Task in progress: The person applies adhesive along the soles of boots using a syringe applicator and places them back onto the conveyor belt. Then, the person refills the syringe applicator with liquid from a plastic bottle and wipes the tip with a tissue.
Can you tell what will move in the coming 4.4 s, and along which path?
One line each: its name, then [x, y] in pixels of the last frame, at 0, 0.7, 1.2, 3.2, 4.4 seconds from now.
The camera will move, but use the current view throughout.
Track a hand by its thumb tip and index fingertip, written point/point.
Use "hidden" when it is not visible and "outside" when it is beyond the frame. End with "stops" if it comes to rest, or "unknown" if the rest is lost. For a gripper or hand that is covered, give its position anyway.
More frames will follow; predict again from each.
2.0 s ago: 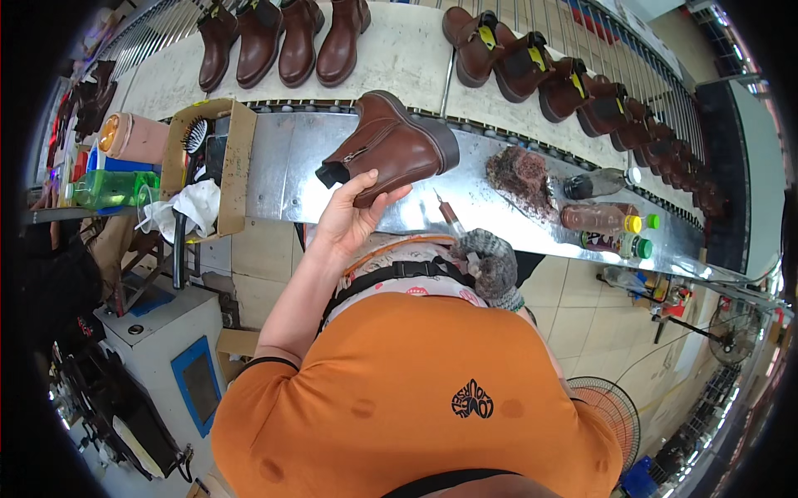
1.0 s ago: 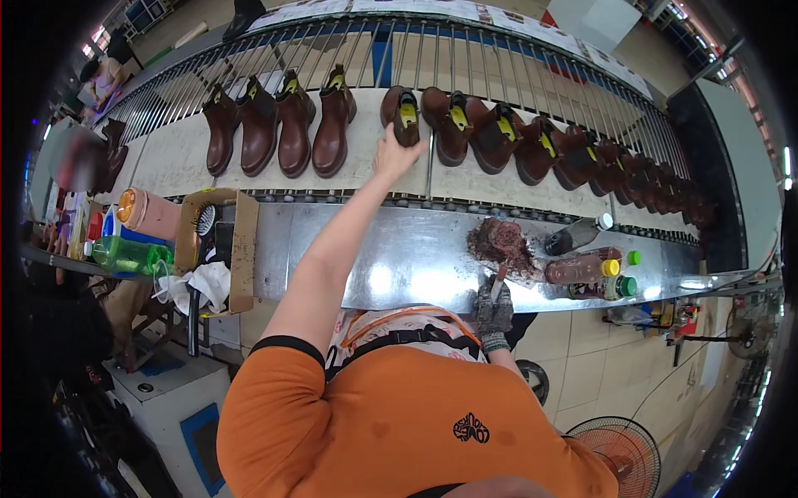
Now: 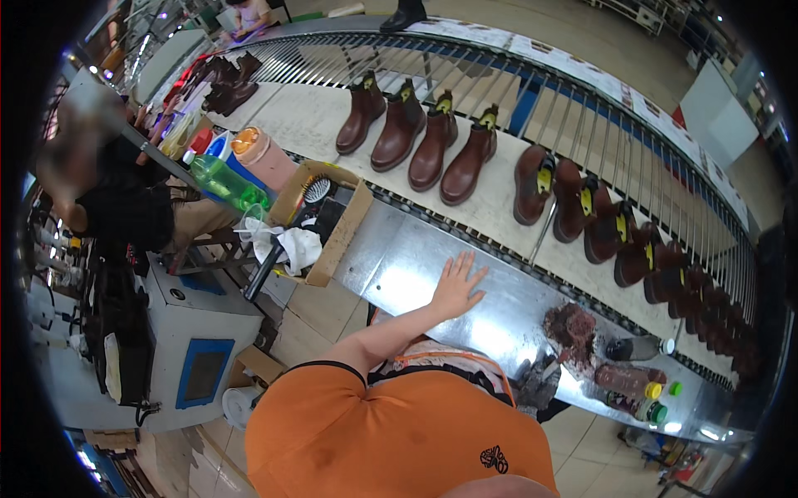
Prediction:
brown leather ankle boot: [470, 159] [470, 159] [475, 151] [459, 275] [465, 300]
syringe applicator: [550, 367] [552, 366] [549, 365] [548, 355] [526, 312]
left hand: [481, 292]/[485, 267] [480, 180]/[457, 150] [478, 185]/[457, 151] [478, 198]/[480, 226] [449, 278]/[450, 291]
right hand: [528, 328]/[530, 322] [532, 268]/[535, 263] [529, 272]/[533, 266] [531, 364]/[544, 349] [515, 358]/[522, 338]

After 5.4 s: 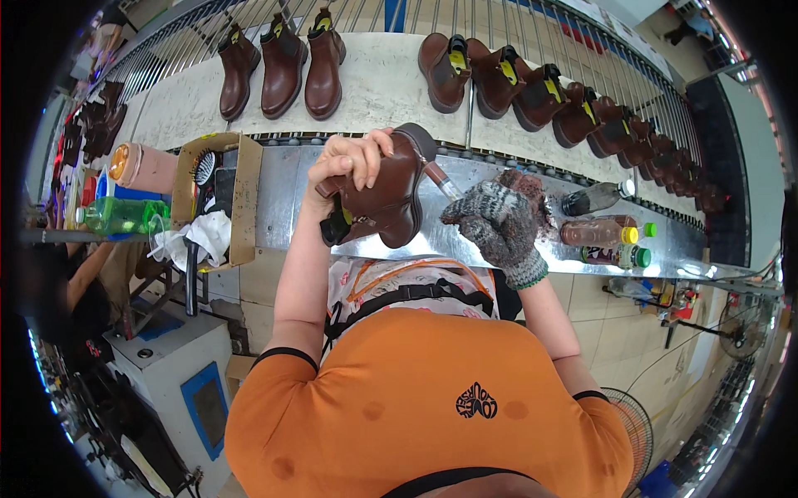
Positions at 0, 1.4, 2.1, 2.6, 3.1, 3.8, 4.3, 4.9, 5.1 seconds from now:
brown leather ankle boot: [382, 187] [343, 170] [354, 162] [369, 160] [367, 176] [400, 203] [414, 206] [423, 193] [423, 188]
syringe applicator: [443, 182] [406, 199] [437, 217] [456, 217] [464, 207] [459, 211] [466, 245] [481, 254] [481, 252]
left hand: [345, 168]/[357, 187] [283, 126]/[296, 147] [282, 109]/[305, 116] [328, 106]/[316, 101] [333, 147]/[304, 139] [384, 232]/[356, 210] [414, 239]/[394, 219] [416, 209]/[414, 208] [410, 199]/[417, 204]
right hand: [460, 225]/[454, 214] [428, 212]/[420, 222] [462, 213]/[443, 229] [501, 200]/[463, 215] [496, 194]/[463, 209] [463, 218]/[456, 219] [476, 269]/[475, 266] [505, 285]/[483, 284] [506, 286]/[484, 284]

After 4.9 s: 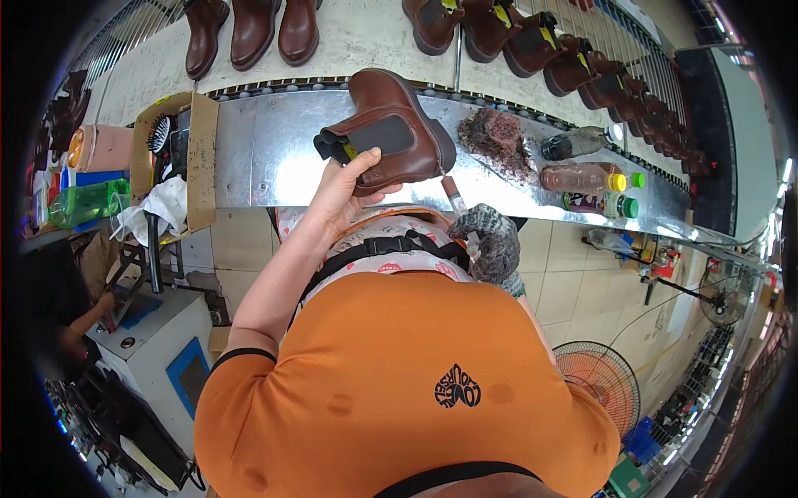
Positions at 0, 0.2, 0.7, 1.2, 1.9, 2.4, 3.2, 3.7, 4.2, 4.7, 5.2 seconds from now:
brown leather ankle boot: [389, 134] [388, 128] [376, 37] [375, 12] [377, 13] [377, 13] [377, 13] [381, 17] [382, 5] [364, 91] [385, 103]
brown leather ankle boot: [298, 30] [298, 30] [298, 30] [298, 30] outside [314, 4] [282, 122] [268, 103] stops
syringe applicator: [454, 195] [454, 194] [492, 173] [477, 178] [477, 192] [473, 185] [470, 176] [463, 176] [470, 174] [481, 189] [486, 181]
left hand: [379, 148]/[378, 150] [371, 139]/[381, 145] [362, 34]/[364, 37] [389, 4]/outside [322, 21]/[283, 15] [321, 28]/[283, 11] [265, 103]/[227, 89] [370, 6]/outside [381, 0]/outside [351, 102]/[339, 71] [372, 120]/[366, 79]
right hand: [482, 230]/[457, 230] [483, 231]/[458, 230] [481, 193]/[500, 169] [463, 188]/[468, 180] [460, 198]/[471, 194] [458, 192]/[465, 186] [457, 186]/[463, 179] [451, 186]/[462, 179] [456, 185]/[464, 176] [466, 198]/[489, 177] [470, 204]/[497, 174]

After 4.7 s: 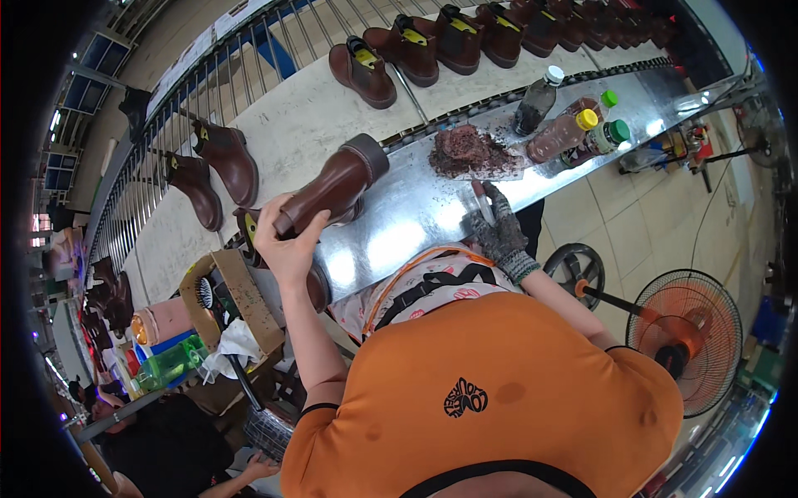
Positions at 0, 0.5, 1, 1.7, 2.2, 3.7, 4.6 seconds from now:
brown leather ankle boot: [334, 187] [354, 187] [348, 188] [340, 200] [345, 204] [319, 86] [289, 114]
syringe applicator: [483, 203] [478, 196] [481, 193] [456, 180] [418, 193] [475, 200] [483, 191]
left hand: [321, 212]/[297, 195] [344, 217]/[317, 192] [341, 220]/[312, 197] [344, 232]/[315, 210] [351, 236]/[324, 214] [342, 105]/[345, 68] [236, 194]/[267, 202]
right hand: [473, 218]/[484, 188] [476, 225]/[485, 183] [482, 210]/[486, 184] [479, 219]/[470, 209] [454, 242]/[436, 217] [476, 216]/[484, 194] [477, 213]/[487, 173]

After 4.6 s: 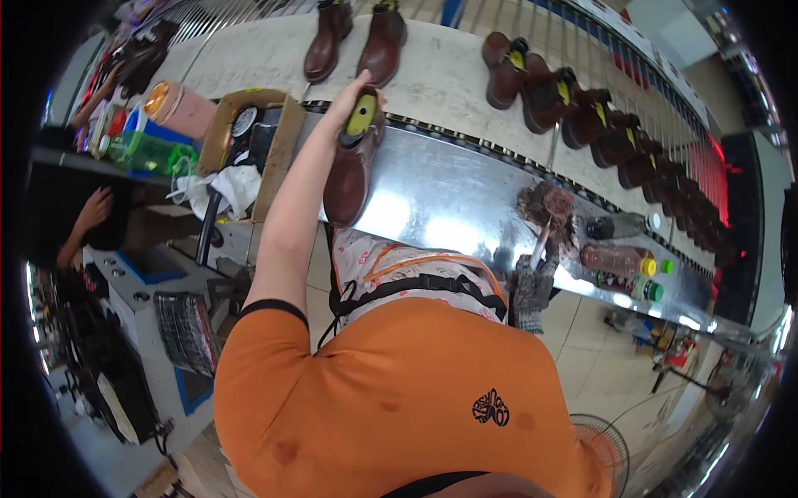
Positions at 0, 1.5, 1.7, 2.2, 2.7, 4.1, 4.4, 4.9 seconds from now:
brown leather ankle boot: [353, 157] [449, 164] [449, 164] [449, 162] [442, 132] [405, 119] [402, 122] [403, 128]
syringe applicator: [539, 248] [509, 177] [505, 177] [502, 174] [492, 154] [438, 161] [439, 169] [455, 194]
left hand: [364, 68]/[378, 100] [435, 137]/[428, 166] [432, 139]/[428, 168] [433, 140]/[429, 168] [425, 104]/[422, 139] [352, 72]/[366, 95] [347, 74]/[361, 96] [346, 72]/[364, 92]
right hand: [523, 259]/[551, 239] [504, 237]/[509, 208] [501, 234]/[506, 205] [501, 227]/[504, 202] [500, 196]/[496, 185] [442, 187]/[442, 184] [448, 191]/[444, 191] [467, 216]/[455, 207]

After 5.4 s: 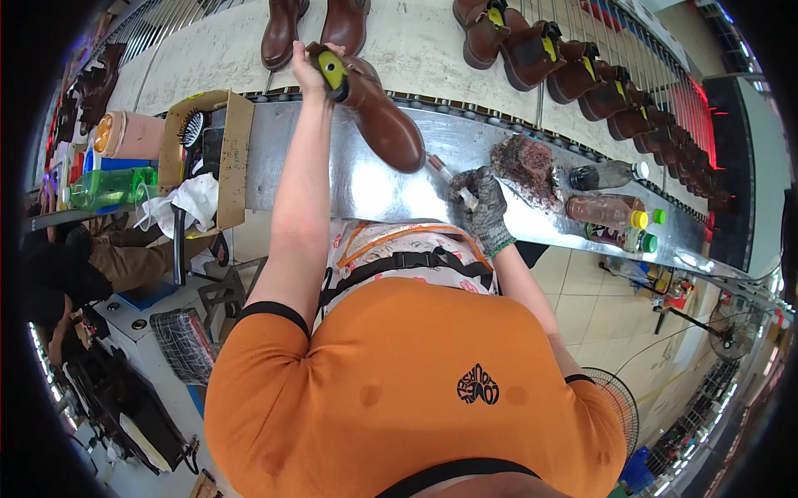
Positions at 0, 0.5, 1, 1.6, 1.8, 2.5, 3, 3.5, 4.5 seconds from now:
brown leather ankle boot: [372, 110] [374, 112] [381, 143] [416, 160] [418, 160] [426, 150] [425, 136] [424, 25] [431, 21]
syringe applicator: [450, 178] [463, 176] [469, 164] [468, 191] [469, 203] [485, 215] [512, 224] [501, 205] [508, 223]
left hand: [292, 43]/[331, 51] [329, 59]/[315, 52] [347, 129]/[311, 121] [407, 200]/[385, 178] [413, 197]/[393, 176] [413, 160]/[418, 169] [397, 137]/[412, 145] [434, 23]/[416, 19] [374, 23]/[338, 23]
right hand: [474, 176]/[456, 184] [508, 162]/[469, 174] [477, 166]/[470, 164] [473, 199]/[469, 198] [482, 221]/[475, 220] [501, 246]/[485, 244] [558, 228]/[520, 221] [488, 211]/[500, 204] [491, 225]/[497, 219]

